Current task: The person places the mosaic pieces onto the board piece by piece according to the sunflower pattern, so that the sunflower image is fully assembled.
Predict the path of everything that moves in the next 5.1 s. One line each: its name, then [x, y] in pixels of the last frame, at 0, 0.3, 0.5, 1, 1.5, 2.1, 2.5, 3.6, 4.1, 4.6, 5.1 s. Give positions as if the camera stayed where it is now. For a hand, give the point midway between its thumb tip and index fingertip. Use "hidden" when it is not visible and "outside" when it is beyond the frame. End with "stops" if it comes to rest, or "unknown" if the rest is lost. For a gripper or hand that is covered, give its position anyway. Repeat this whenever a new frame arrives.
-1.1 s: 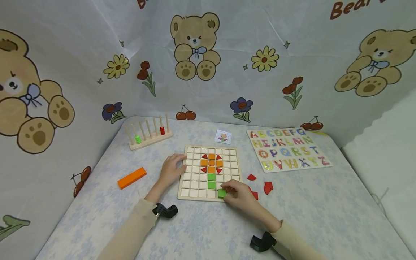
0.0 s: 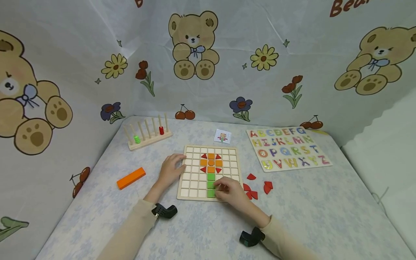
red quarter-circle tile: [251, 177] [251, 176] [252, 176] [246, 174] [246, 173] [238, 183] [238, 180] [226, 186] [226, 184] [220, 186] [219, 185]
right hand: [218, 189] [246, 171] [252, 173] [249, 173] [248, 171] [241, 173] [236, 179] [224, 184] [226, 182] [223, 184] [222, 182]

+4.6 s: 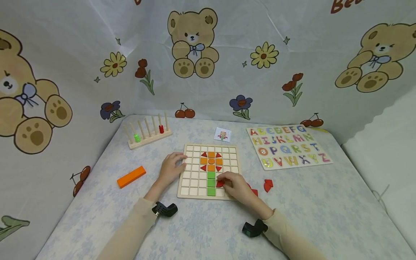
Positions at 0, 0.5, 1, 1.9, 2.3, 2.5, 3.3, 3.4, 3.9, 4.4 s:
red quarter-circle tile: [268, 183] [268, 183] [268, 184] [267, 186] [247, 179] [229, 177] [219, 176] stops
right hand: [223, 183] [222, 181] [249, 174] [270, 186] [250, 179] [232, 176] [229, 174] [237, 176] [264, 191] [264, 186]

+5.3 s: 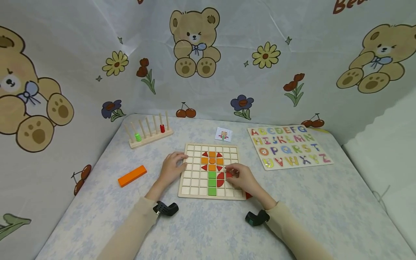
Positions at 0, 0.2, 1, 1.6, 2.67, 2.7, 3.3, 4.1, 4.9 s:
red quarter-circle tile: hidden hidden [247, 184] [237, 175] [203, 174] stops
red quarter-circle tile: [254, 193] [254, 193] [254, 193] [254, 193] [254, 193] [254, 193] [254, 191] [254, 190] [246, 182]
right hand: [228, 175] [228, 174] [247, 184] [236, 175] [204, 174] [205, 174] [254, 189] [256, 191] [247, 182]

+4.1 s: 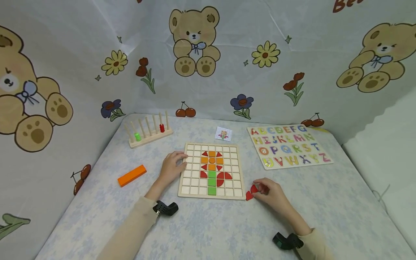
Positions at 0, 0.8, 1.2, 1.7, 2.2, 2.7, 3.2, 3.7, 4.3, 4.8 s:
red quarter-circle tile: [254, 189] [246, 182] [205, 173] [196, 174] stops
red quarter-circle tile: [249, 196] [249, 196] [249, 196] [249, 196] [249, 196] [249, 196] [249, 196] [256, 190] stops
right hand: [256, 191] [247, 182] [207, 174] [196, 174] [197, 174] [212, 171] [250, 195] [255, 190] stops

